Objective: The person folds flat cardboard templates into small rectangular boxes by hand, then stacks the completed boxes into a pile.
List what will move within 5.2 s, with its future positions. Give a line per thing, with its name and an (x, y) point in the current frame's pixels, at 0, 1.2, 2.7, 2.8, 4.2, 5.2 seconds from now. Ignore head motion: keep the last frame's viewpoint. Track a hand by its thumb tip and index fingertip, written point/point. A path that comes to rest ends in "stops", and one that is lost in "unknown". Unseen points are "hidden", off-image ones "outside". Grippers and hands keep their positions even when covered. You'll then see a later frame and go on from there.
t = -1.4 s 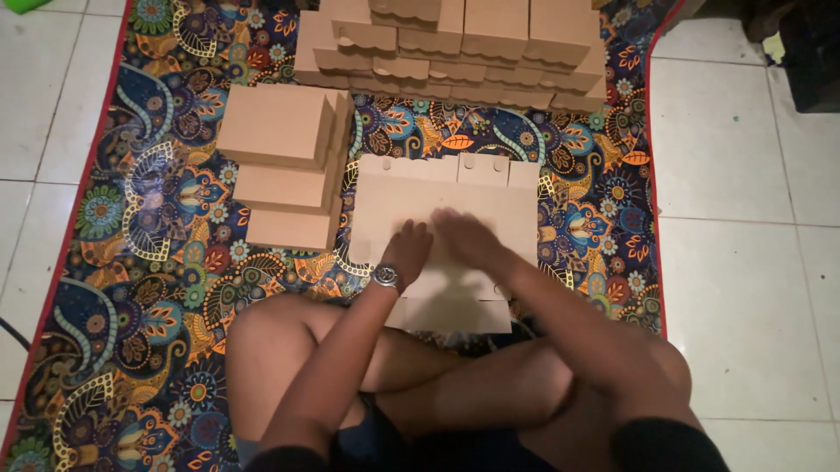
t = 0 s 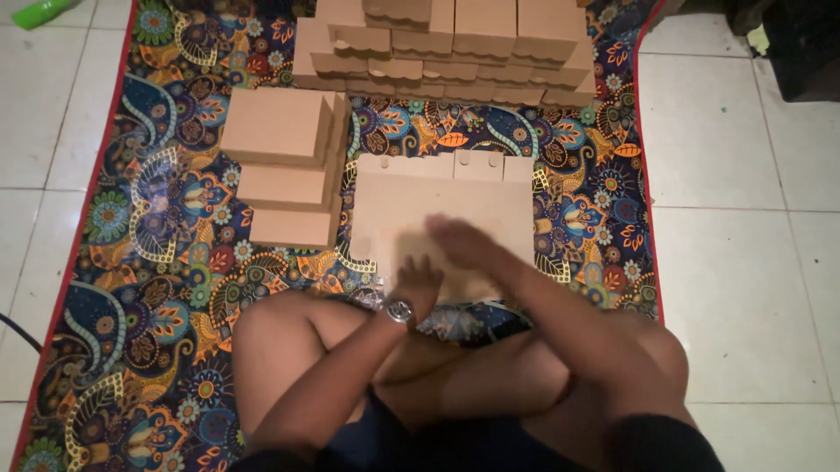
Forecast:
brown cardboard box template: (444, 226) (450, 227) (448, 192) (447, 193) (426, 179) (431, 180)
left hand: (434, 287)/(439, 275) (405, 236)/(382, 233) (431, 252)/(418, 230) (435, 252)/(423, 231) (444, 247)/(441, 251) (440, 228)/(446, 221)
right hand: (444, 240)/(430, 222) (490, 235)/(488, 230) (437, 248)/(436, 248) (437, 248)/(437, 247) (467, 228)/(474, 225) (444, 229)/(450, 225)

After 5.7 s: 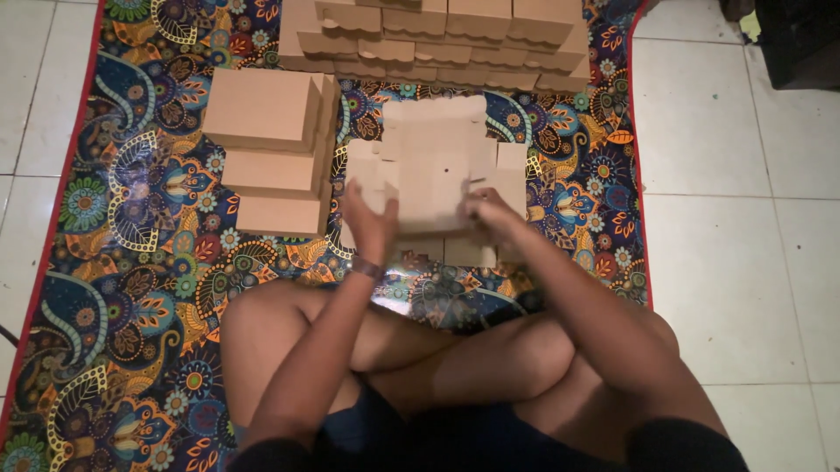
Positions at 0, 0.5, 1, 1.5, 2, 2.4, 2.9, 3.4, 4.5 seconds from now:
brown cardboard box template: (433, 170) (444, 176) (479, 189) (459, 195) (458, 195) (459, 196) (455, 198) (448, 198) (393, 199)
left hand: (396, 201)/(356, 179) (448, 232)/(447, 205) (442, 221)/(444, 218) (423, 213)/(425, 218) (423, 218)/(423, 223) (427, 217)/(425, 222) (438, 212)/(438, 220) (432, 213)/(432, 216) (408, 197)/(407, 187)
right hand: (464, 208)/(468, 197) (463, 183)/(483, 172) (466, 195)/(471, 186) (441, 220)/(438, 214) (440, 219)/(438, 217) (438, 219)/(436, 218) (436, 220)/(434, 217) (441, 236)/(429, 225) (441, 239)/(443, 198)

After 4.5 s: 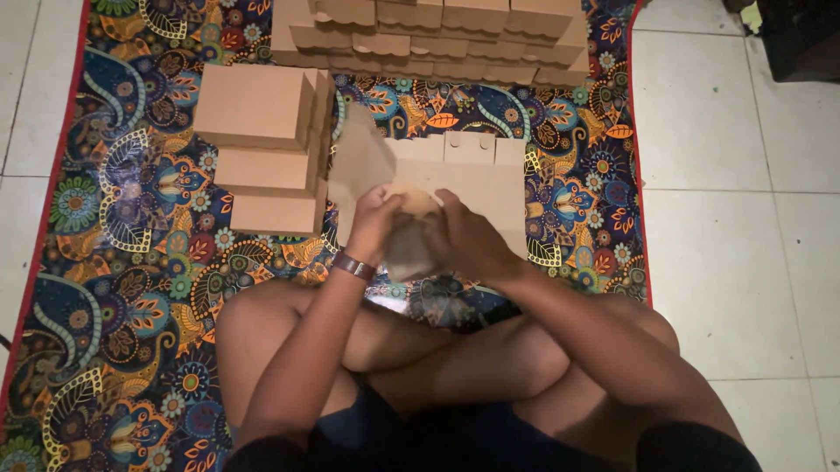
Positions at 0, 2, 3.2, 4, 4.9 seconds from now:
brown cardboard box template: (391, 197) (432, 182) (447, 210) stops
left hand: (406, 195)/(405, 185) (398, 210)/(388, 206) (428, 196)/(429, 193) (430, 199)/(424, 189) (442, 206)/(437, 195)
right hand: (440, 237)/(441, 196) (451, 200)/(458, 192) (445, 193)/(448, 195) (437, 203)/(440, 204) (438, 205)/(446, 198)

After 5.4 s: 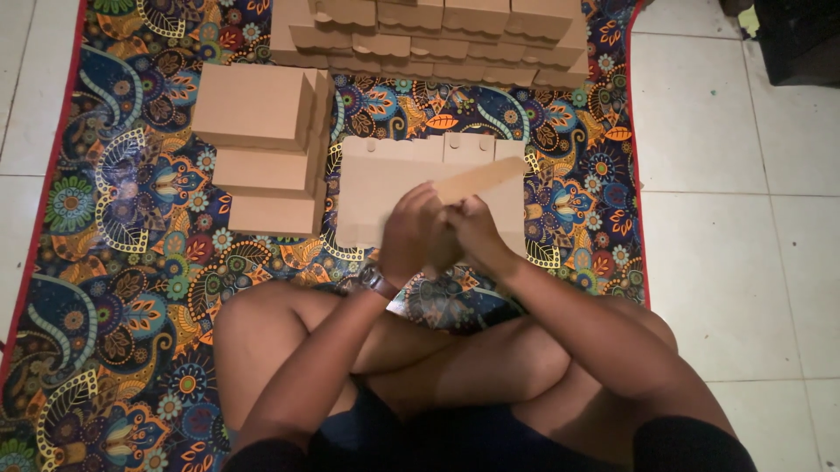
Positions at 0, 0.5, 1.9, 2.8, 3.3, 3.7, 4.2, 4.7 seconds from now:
brown cardboard box template: (449, 210) (432, 203) (411, 190) (423, 196) (433, 201) (430, 206) (429, 209) (414, 204)
left hand: (452, 213)/(441, 194) (375, 172)/(375, 158) (433, 205)/(431, 200) (405, 190)/(384, 171) (384, 202)/(384, 157) (387, 207)/(397, 191) (387, 215)/(399, 207) (398, 203)/(377, 177)
right hand: (442, 205)/(445, 209) (491, 163)/(492, 164) (434, 202)/(436, 201) (451, 200)/(468, 151) (478, 192)/(473, 163) (480, 202)/(463, 189) (465, 217)/(457, 208) (448, 243)/(436, 193)

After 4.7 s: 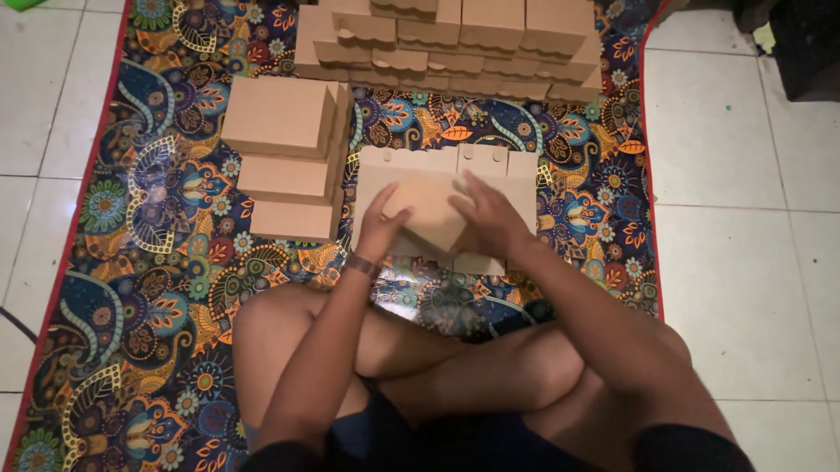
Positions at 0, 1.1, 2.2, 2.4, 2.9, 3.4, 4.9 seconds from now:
brown cardboard box template: (430, 210) outside outside stops
left hand: (415, 209)/(396, 183) (418, 180)/(417, 167) (443, 236)/(444, 191) (436, 252)/(443, 201) (448, 233)/(460, 223) (450, 233)/(456, 229) (450, 248)/(441, 243)
right hand: (464, 249)/(452, 199) (514, 9)/outside (474, 181)/(472, 148) (484, 258)/(462, 226) (479, 257)/(474, 246) (467, 253)/(465, 239) (474, 233)/(476, 234)

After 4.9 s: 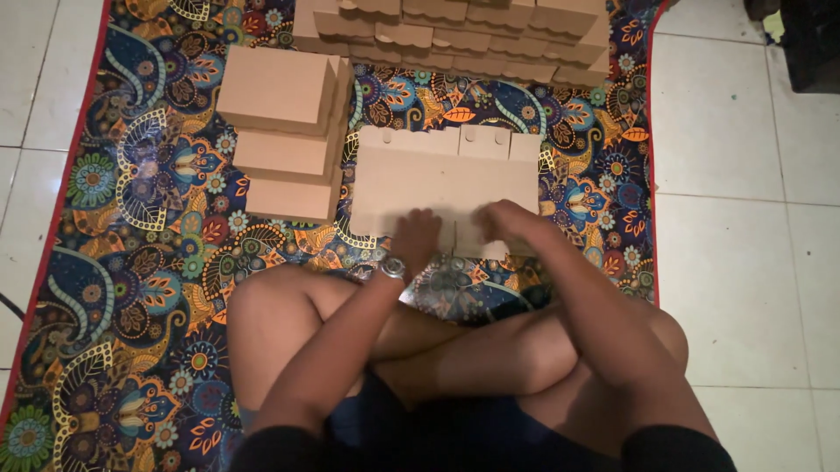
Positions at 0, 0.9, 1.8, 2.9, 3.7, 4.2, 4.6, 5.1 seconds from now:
brown cardboard box template: (446, 189) (446, 191) (448, 189) (461, 165) (469, 173) (459, 169) (449, 166) (446, 165)
left hand: (446, 237)/(437, 231) (428, 248)/(429, 233) (427, 239)/(428, 230) (405, 175)/(413, 160) (424, 227)/(418, 213) (397, 221)/(398, 195) (419, 216)/(422, 192) (416, 228)/(430, 215)
right hand: (471, 221)/(473, 223) (473, 226)/(473, 221) (485, 227)/(488, 225) (535, 162)/(528, 166) (472, 229)/(475, 222) (503, 227)/(508, 226) (483, 215)/(489, 210) (475, 225)/(464, 210)

